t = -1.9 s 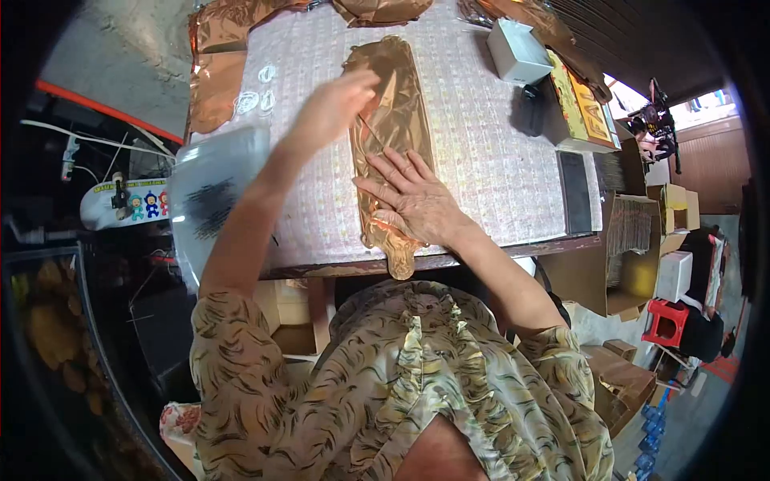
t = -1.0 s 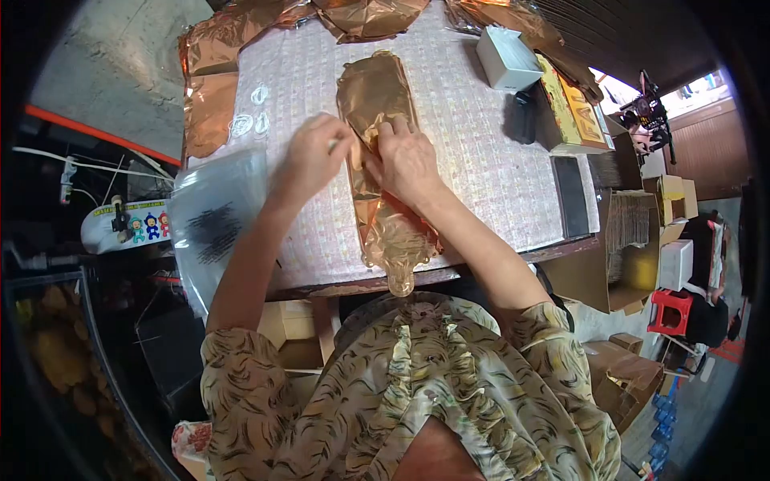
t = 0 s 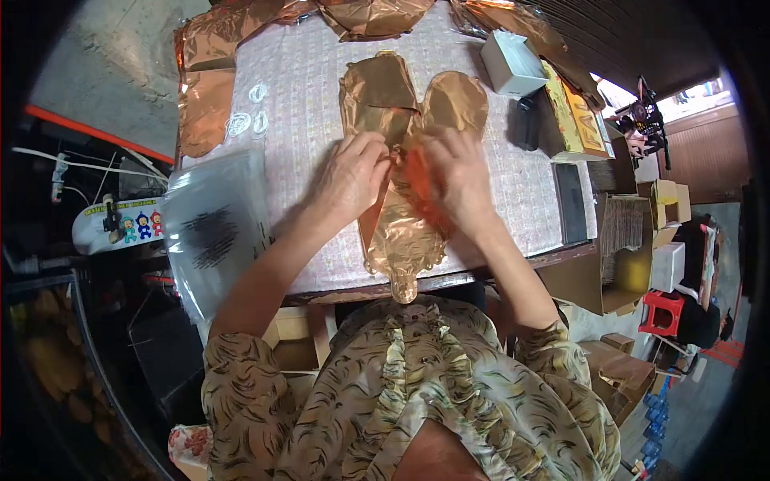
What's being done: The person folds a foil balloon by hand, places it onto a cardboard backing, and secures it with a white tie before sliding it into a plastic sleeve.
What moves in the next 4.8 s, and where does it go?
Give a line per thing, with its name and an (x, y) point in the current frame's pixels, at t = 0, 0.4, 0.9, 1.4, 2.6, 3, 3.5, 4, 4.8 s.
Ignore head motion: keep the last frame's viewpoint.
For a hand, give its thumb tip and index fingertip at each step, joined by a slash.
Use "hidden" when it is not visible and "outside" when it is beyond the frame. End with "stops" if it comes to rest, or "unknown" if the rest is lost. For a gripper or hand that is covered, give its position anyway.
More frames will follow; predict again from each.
copper foil balloon: (404, 166) (402, 164) (405, 162) (410, 161) (388, 169) (384, 169) stops
left hand: (387, 165)/(383, 151) (392, 165)/(380, 138) (400, 169)/(387, 129) (400, 168)/(385, 128) (327, 172)/(324, 152) (359, 164)/(348, 143) (357, 164)/(353, 146) (347, 209)/(342, 207) (376, 275)/(360, 259)
right hand: (435, 164)/(421, 137) (392, 128)/(397, 118) (449, 107)/(463, 90) (422, 183)/(419, 156) (420, 191)/(418, 162) (419, 191)/(418, 163) (417, 191)/(414, 163) (421, 189)/(416, 163) (423, 177)/(420, 151)

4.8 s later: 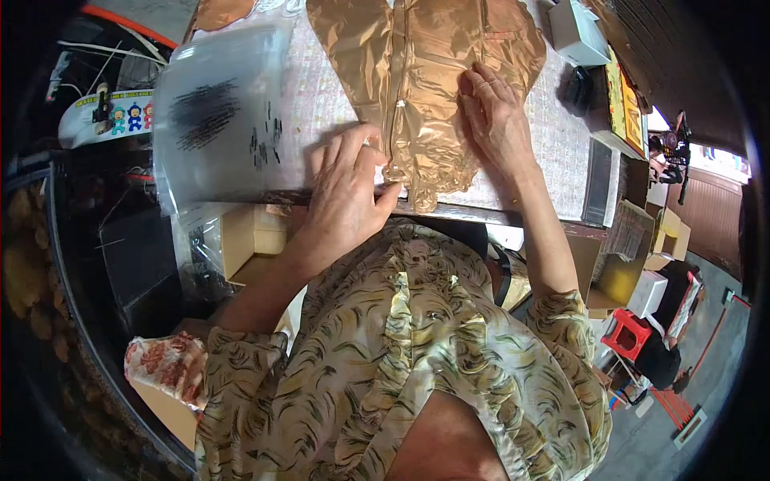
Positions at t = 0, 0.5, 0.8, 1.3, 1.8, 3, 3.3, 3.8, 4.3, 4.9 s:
left hand: (393, 187)/(380, 162) (390, 182)/(379, 167) (400, 183)/(386, 166) (406, 188)/(393, 164) (399, 178)/(387, 168) (388, 67)/(391, 45) (395, 64)/(401, 46) (402, 67)/(407, 41) (397, 54)/(393, 29) (417, 63)/(394, 29)
right hand: (469, 97)/(472, 71) (470, 98)/(472, 71) (471, 98)/(473, 71) (469, 97)/(473, 72) (470, 97)/(475, 72) (470, 104)/(474, 74) (471, 104)/(475, 75) (471, 105)/(475, 77) (466, 104)/(470, 71) (470, 86)/(487, 60)

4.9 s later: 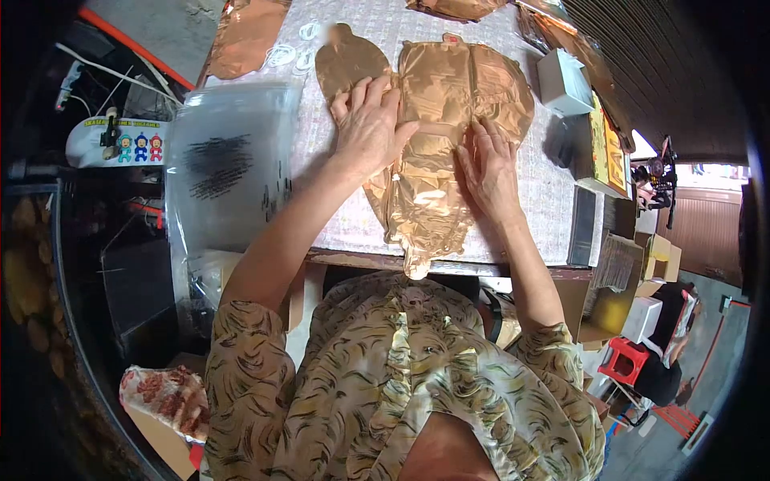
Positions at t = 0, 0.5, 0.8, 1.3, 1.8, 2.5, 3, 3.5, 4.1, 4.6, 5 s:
left hand: (415, 128)/(395, 93) (411, 132)/(393, 97) (403, 52)/(383, 55) (437, 66)/(415, 56) (419, 59)/(416, 39) (417, 53)/(418, 42) (413, 53)/(413, 48) (410, 53)/(415, 48) (418, 53)/(411, 40) (380, 109)/(376, 102) (391, 124)/(390, 106)
right hand: (463, 149)/(478, 123) (461, 152)/(480, 127) (460, 154)/(480, 127) (460, 156)/(479, 129) (460, 156)/(479, 129) (458, 155)/(476, 125) (456, 155)/(474, 125) (452, 157)/(474, 126) (454, 163)/(475, 129) (486, 143)/(495, 118) (476, 124)/(483, 109)

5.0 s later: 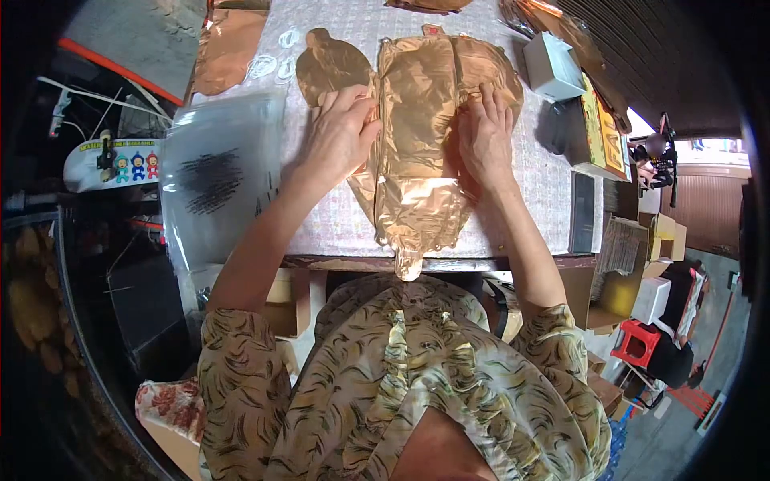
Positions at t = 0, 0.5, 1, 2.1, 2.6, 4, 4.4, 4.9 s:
copper foil balloon: (416, 139) (414, 141) (409, 142) (434, 139) (436, 138) (429, 143) stops
left hand: (376, 125)/(373, 107) (378, 130)/(375, 108) (341, 146)/(336, 121) (377, 108)/(381, 90) (380, 100)/(390, 84) (385, 111)/(401, 93) stops
right hand: (463, 117)/(470, 100) (458, 120)/(466, 103) (416, 168)/(426, 125) (417, 173)/(425, 134) (417, 174)/(429, 138) (411, 236)/(381, 232) (407, 242)/(379, 219) (396, 249)/(374, 222)

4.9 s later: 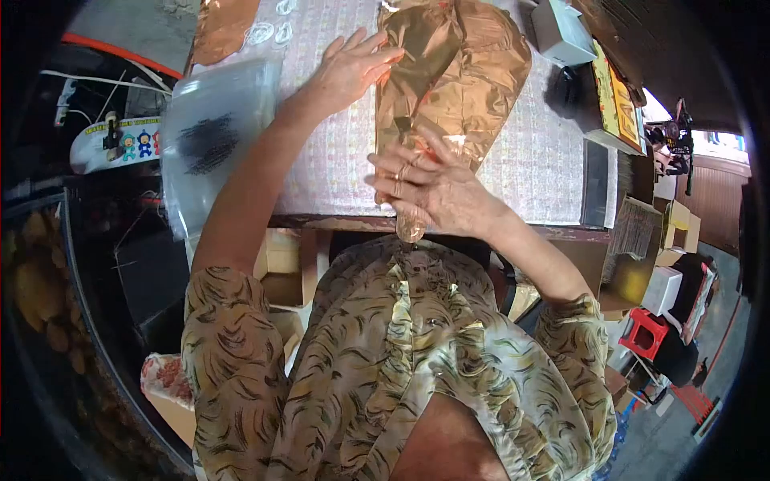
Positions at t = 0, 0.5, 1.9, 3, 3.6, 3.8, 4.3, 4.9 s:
left hand: (384, 70)/(401, 52) (378, 48)/(389, 31) (438, 56)/(454, 37) (432, 58)/(446, 44) (441, 55)/(448, 39) (444, 55)/(438, 38) (442, 54)/(429, 42) (444, 56)/(452, 39)
right hand: (394, 209)/(371, 179) (399, 219)/(373, 193) (505, 32)/(518, 40) (480, 72)/(466, 45) (473, 62)/(462, 39) (477, 62)/(461, 40) (483, 62)/(457, 46) (485, 62)/(454, 45)

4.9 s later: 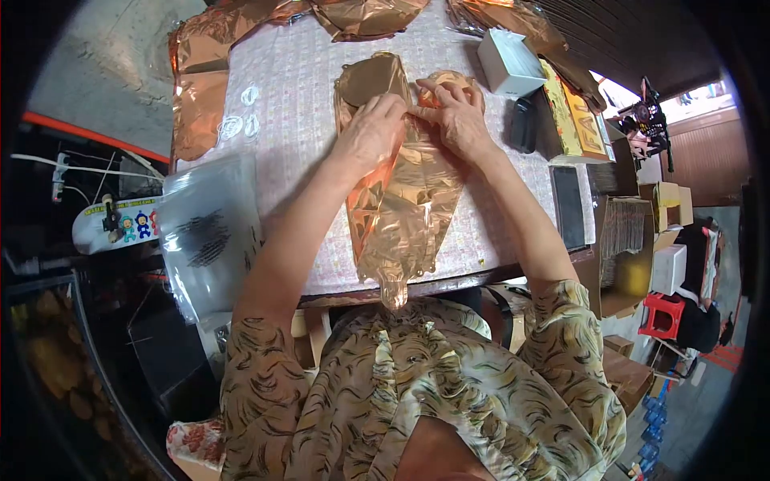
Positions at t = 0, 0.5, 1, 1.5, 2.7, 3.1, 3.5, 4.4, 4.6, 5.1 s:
left hand: (397, 125)/(402, 106) (399, 127)/(398, 109) (399, 127)/(396, 113) (397, 129)/(395, 115) (394, 123)/(392, 104) (380, 114)/(381, 101) (358, 151)/(354, 120) (377, 113)/(384, 87) (384, 112)/(387, 93) (381, 120)/(395, 103)
right hand: (439, 119)/(406, 108) (435, 87)/(408, 87) (408, 55)/(389, 41) (350, 89)/(353, 34) (409, 117)/(397, 97) (409, 119)/(398, 109) (408, 121)/(393, 109) (405, 126)/(391, 110) (406, 124)/(393, 109) (408, 76)/(398, 71)

